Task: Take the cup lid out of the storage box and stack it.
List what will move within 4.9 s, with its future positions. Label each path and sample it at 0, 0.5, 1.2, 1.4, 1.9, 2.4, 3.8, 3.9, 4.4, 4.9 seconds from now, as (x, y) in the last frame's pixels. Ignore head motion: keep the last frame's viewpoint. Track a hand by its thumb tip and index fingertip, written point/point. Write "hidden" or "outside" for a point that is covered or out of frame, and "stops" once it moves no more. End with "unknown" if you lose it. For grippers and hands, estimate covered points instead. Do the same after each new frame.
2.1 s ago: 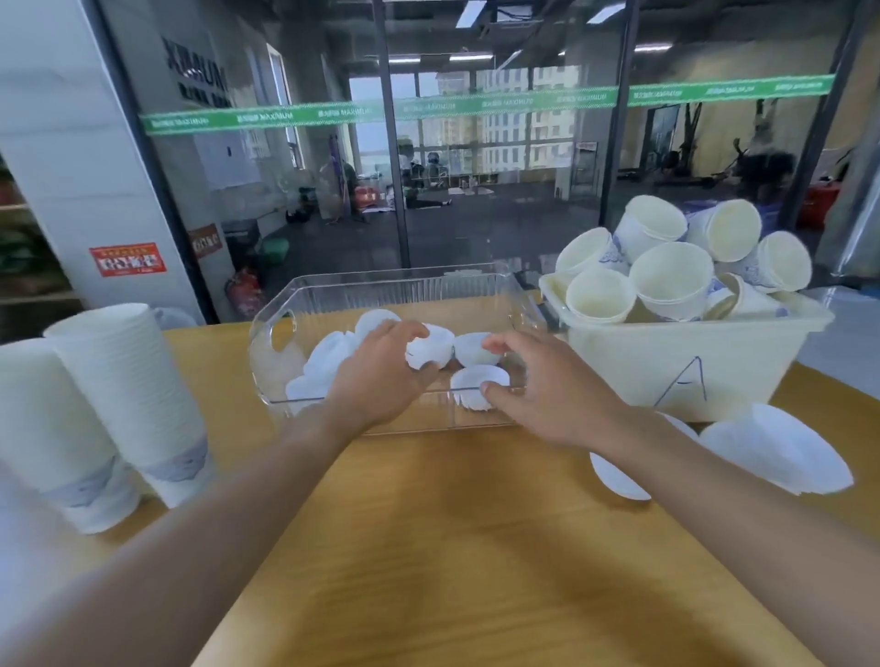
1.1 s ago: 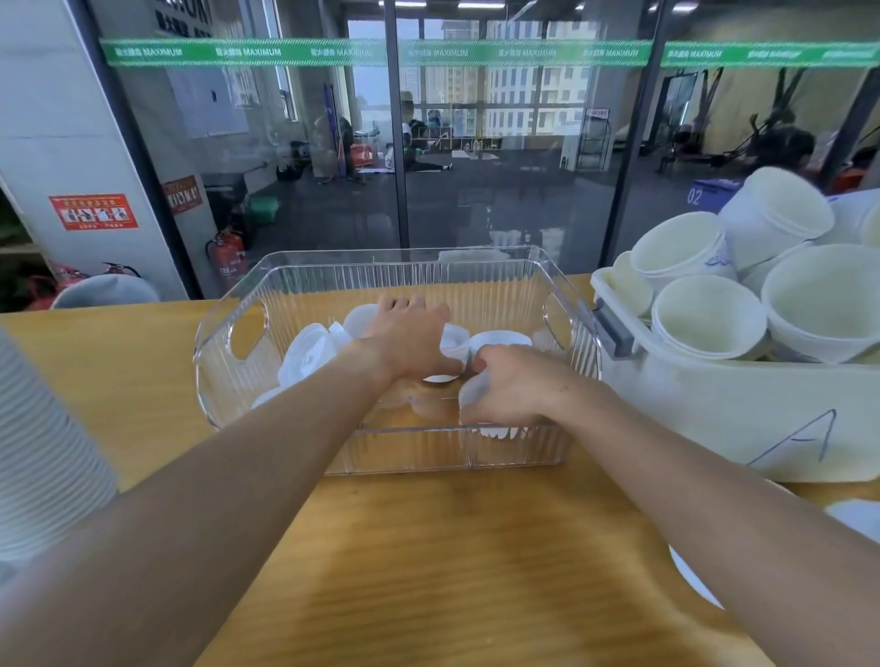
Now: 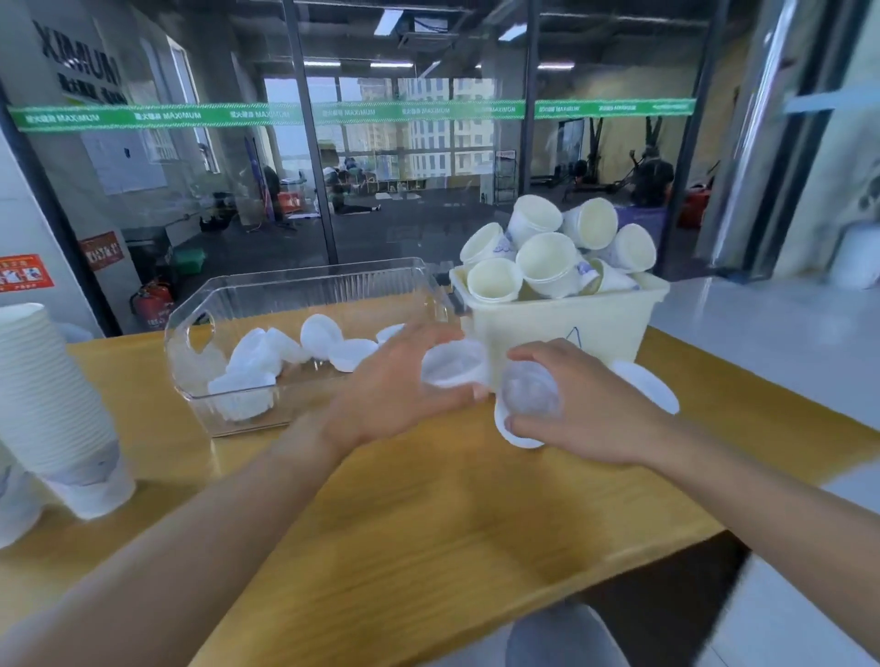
white plastic cup lids: (455, 364) (557, 451) (544, 473) stops
white plastic cup lids: (529, 391) (625, 462) (636, 468) stops
white plastic cup lids: (353, 355) (353, 355) (353, 355) (353, 355) (361, 348) (339, 331) (579, 419) stops
white plastic cup lids: (392, 333) (392, 333) (392, 333) (392, 333) (382, 339) (373, 334) (642, 372) hidden hidden hidden
white plastic cup lid: (320, 334) (320, 334) (320, 334) (320, 334) (320, 334) (320, 334) (320, 334) (320, 334) (320, 334) (329, 350)
left hand: (484, 389)/(465, 333) (579, 495)/(568, 408) (402, 327)/(399, 319) (354, 351)/(355, 315) (364, 371)/(359, 339) (355, 355)/(348, 323) (540, 390)/(538, 356) (483, 364)/(487, 350) (292, 370)/(280, 347) (286, 397)/(262, 347)
right hand: (504, 417)/(505, 348) (611, 484)/(588, 419) (467, 348)/(455, 322) (402, 324)/(392, 304) (393, 357)/(388, 338) (356, 367)/(381, 347) (607, 381)/(600, 333) (574, 360)/(568, 329) (359, 351)/(352, 337) (313, 370)/(334, 326)

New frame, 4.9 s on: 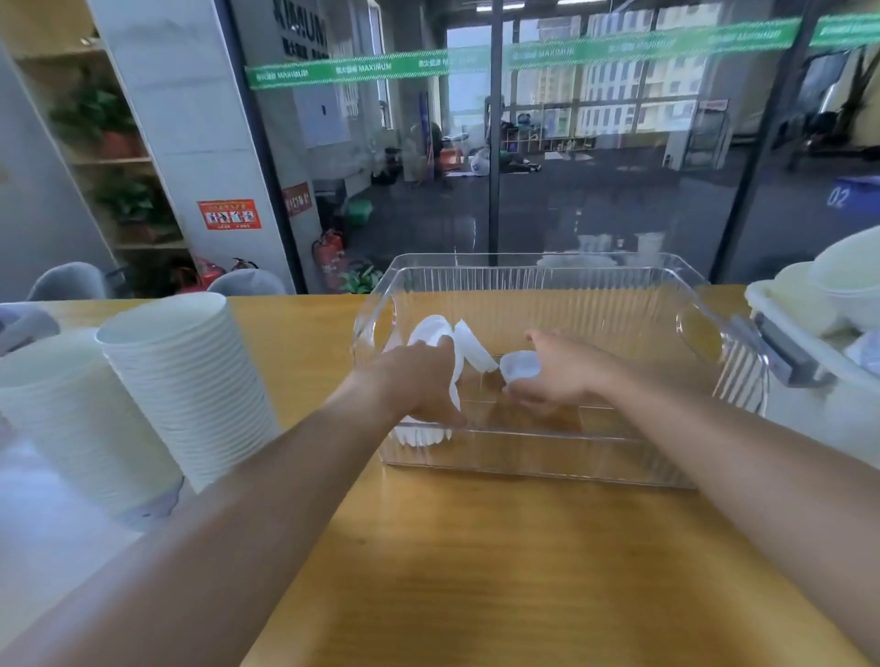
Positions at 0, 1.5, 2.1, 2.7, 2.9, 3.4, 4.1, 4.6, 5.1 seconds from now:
white plastic cup lids: (425, 419) outside outside outside stops
white plastic cup lid: (520, 366) outside outside outside hidden hidden hidden hidden hidden
white plastic cup lids: (432, 337) (432, 337) (432, 337) (432, 337) (432, 337) (432, 337) (459, 361) (470, 368) (507, 367)
white plastic cup lids: (474, 347) (474, 347) (474, 347) (474, 347) (474, 347) (475, 349) (475, 352) (507, 363) (572, 369)
left hand: (468, 427)/(443, 350) outside outside outside outside (547, 391)/(535, 344) (456, 388)/(446, 326) (483, 399)/(474, 359) (519, 402)/(502, 352)
right hand: (500, 392)/(527, 332) outside outside outside outside (641, 373)/(630, 370) (453, 334)/(486, 320) (480, 359)/(507, 330) (548, 379)/(569, 325)

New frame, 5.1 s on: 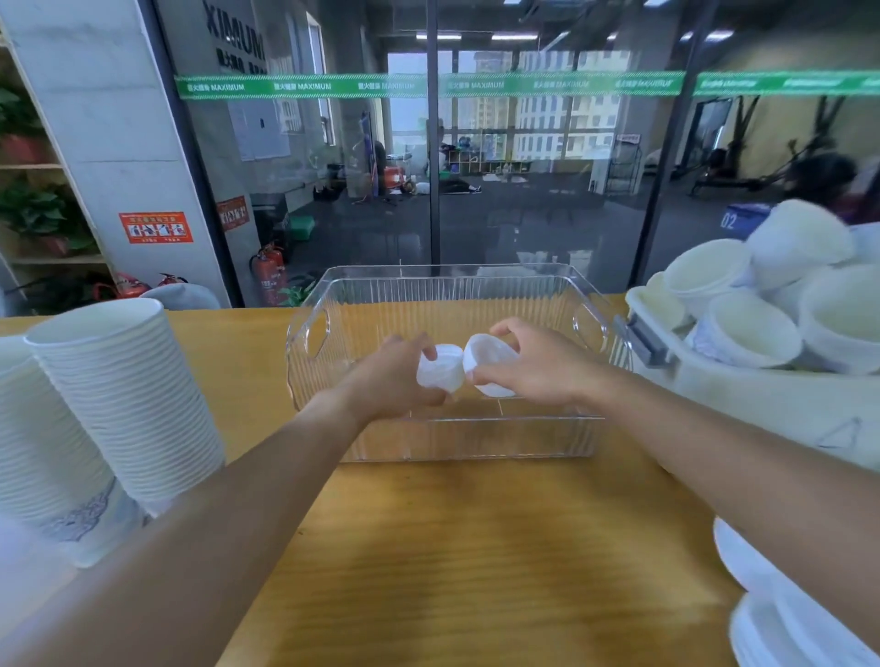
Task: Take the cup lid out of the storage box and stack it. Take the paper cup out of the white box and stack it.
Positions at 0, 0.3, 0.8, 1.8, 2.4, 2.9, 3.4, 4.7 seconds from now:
white plastic cup lids: (440, 369) (526, 367) (713, 474) (684, 499) (662, 496) stops
white plastic cup lids: (491, 364) (604, 381) outside outside stops
blue-patterned white paper cup: (744, 331) (744, 331) (744, 331) (744, 331) (753, 332) (751, 314) (546, 368) (449, 463)
blue-patterned white paper cup: (843, 319) (843, 319) (843, 319) (843, 319) (858, 315) (875, 305) (702, 394) (460, 521)
left hand: (448, 397)/(433, 353) (554, 417)/(519, 340) (792, 541)/(717, 441) (748, 488)/(745, 458) (810, 362)/(746, 280) (839, 337)/(745, 271) (601, 378)/(510, 301) (453, 493)/(405, 400)
right hand: (469, 373)/(488, 326) (579, 401)/(591, 331) outside outside (834, 353)/(872, 261) (843, 339)/outside (683, 427)/(760, 303) (432, 585)/(454, 472)

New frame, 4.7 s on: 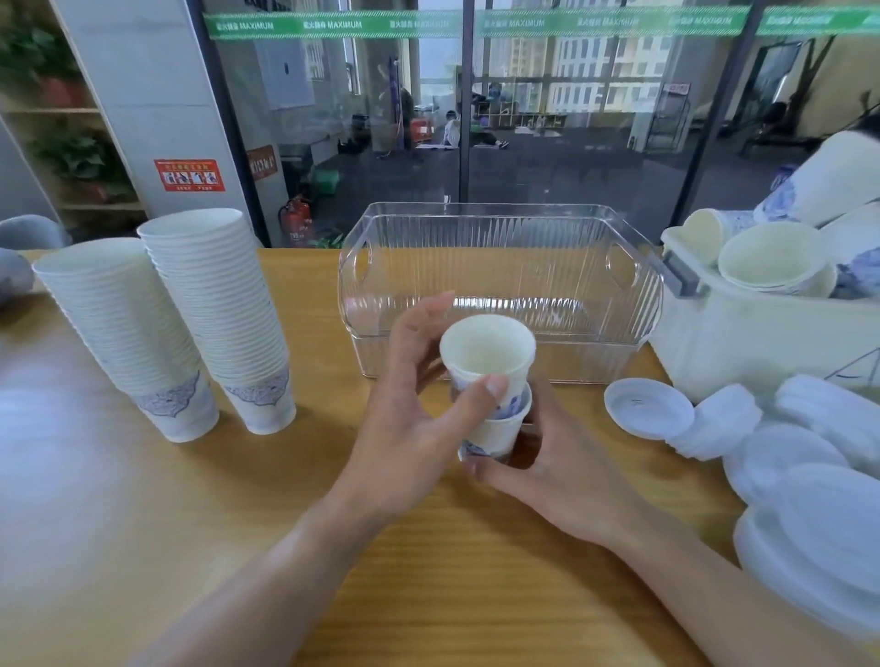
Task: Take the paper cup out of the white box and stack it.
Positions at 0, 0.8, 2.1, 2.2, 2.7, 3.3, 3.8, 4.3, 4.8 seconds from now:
blue-patterned white paper cup: (488, 364) (502, 422) stops
blue-patterned white paper cup: (492, 424) (500, 443) stops
blue-patterned white paper cup: (821, 183) (821, 183) (832, 182) (844, 177) (683, 154) (495, 327) (505, 384) (500, 403) (506, 401)
blue-patterned white paper cup: outside outside outside outside (840, 146) (609, 274) (560, 276) (504, 369) (510, 372)
left hand: (496, 378)/(454, 304) (507, 351)/(492, 315) (848, 215)/(856, 131) (858, 208)/(865, 130) (727, 157)/(684, 82) (515, 344)/(477, 279) (522, 400)/(494, 327) (516, 417)/(486, 343) (520, 372)/(512, 318)
right hand: (468, 468)/(490, 379) (546, 403)/(600, 296) outside outside outside (616, 259)/(644, 167) (555, 247)/(592, 183) (487, 372)/(501, 313) (618, 353)/(622, 296)

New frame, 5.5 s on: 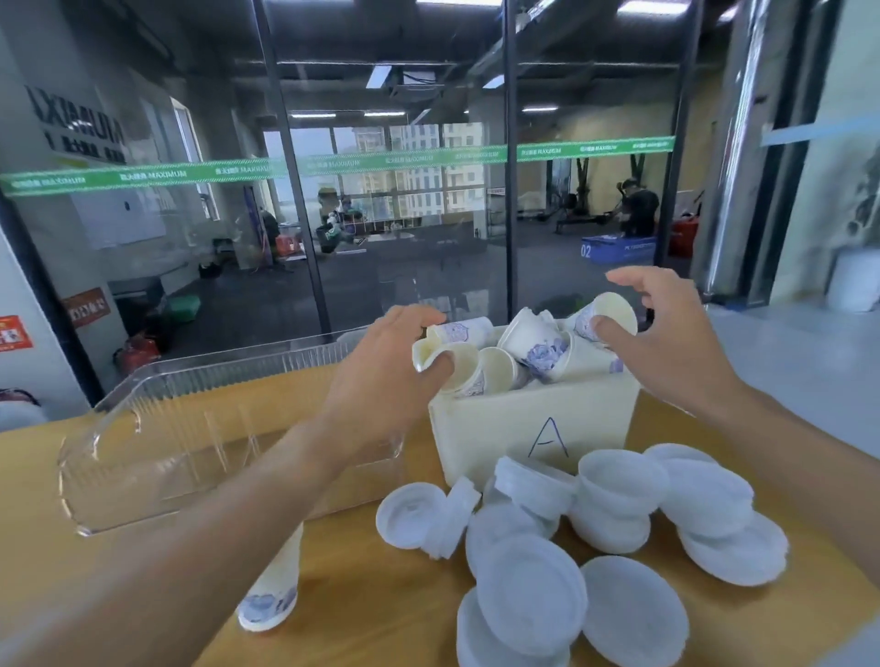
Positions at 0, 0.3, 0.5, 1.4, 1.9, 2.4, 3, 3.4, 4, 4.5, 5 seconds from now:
blue-patterned white paper cup: (459, 334) (467, 334) (461, 335) (323, 341) (194, 457) (217, 500) (259, 539) (242, 545) hidden hidden hidden
blue-patterned white paper cup: (604, 319) (605, 318) (600, 312) (431, 303) (228, 418) (210, 412) (196, 510) (216, 522) (226, 510) stops
left hand: (448, 347)/(444, 310) (458, 331)/(441, 310) (460, 344)/(439, 320) (312, 338)/(288, 300) (171, 454)/(134, 400) (228, 535)/(188, 443) (266, 572)/(237, 484) (240, 562)/(221, 471) (270, 449)/(277, 422) (460, 395)/(441, 335) (483, 388)/(455, 338)
right hand: (595, 322)/(606, 280) (583, 336)/(623, 286) (579, 334)/(620, 282) (433, 314)/(461, 250) (250, 413)/(290, 337) (223, 409)/(275, 341) (190, 543)/(244, 449) (201, 568)/(263, 460) (372, 434)/(381, 387) (530, 355)/(540, 304) (518, 349)/(534, 310)

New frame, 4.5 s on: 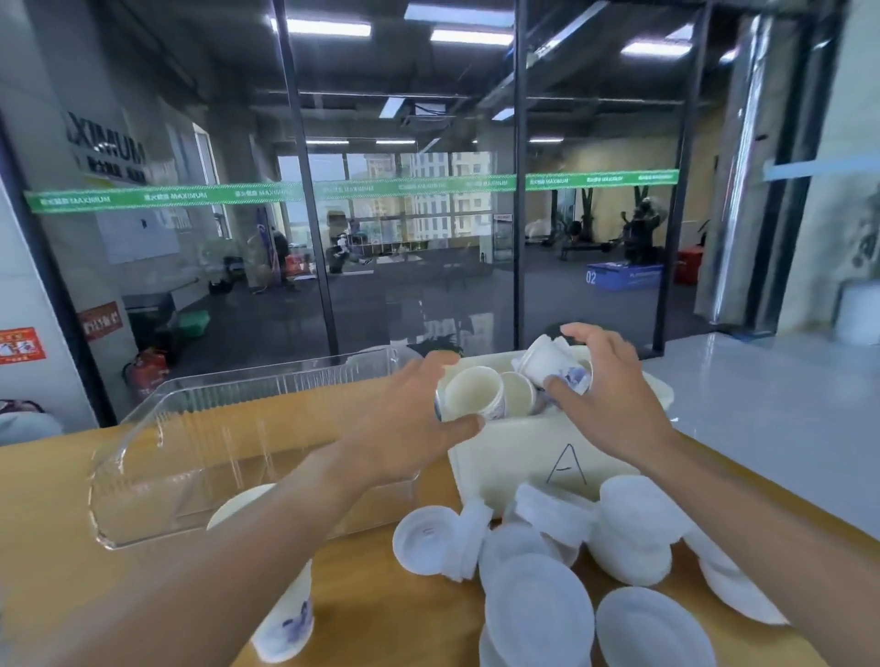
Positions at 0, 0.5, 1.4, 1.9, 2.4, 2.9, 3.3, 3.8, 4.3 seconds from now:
blue-patterned white paper cup: (473, 395) (478, 390) (260, 427) (226, 489) (272, 531) (265, 537) (263, 536) stops
blue-patterned white paper cup: (553, 364) (544, 360) (353, 350) (251, 371) (252, 496) (267, 501) (261, 500) stops
left hand: (483, 419)/(464, 359) (504, 412)/(476, 363) (265, 428)/(218, 358) (237, 512)/(193, 417) (278, 592)/(253, 497) (265, 608)/(250, 508) (225, 581)/(232, 505) (180, 591)/(169, 517) (461, 470)/(455, 408)
right hand: (550, 381)/(560, 331) (537, 375)/(552, 336) (333, 352)/(374, 269) (224, 397)/(265, 324) (230, 528)/(272, 444) (218, 585)/(278, 467) (222, 577)/(288, 468) (291, 550)/(350, 464) (518, 424)/(537, 368)

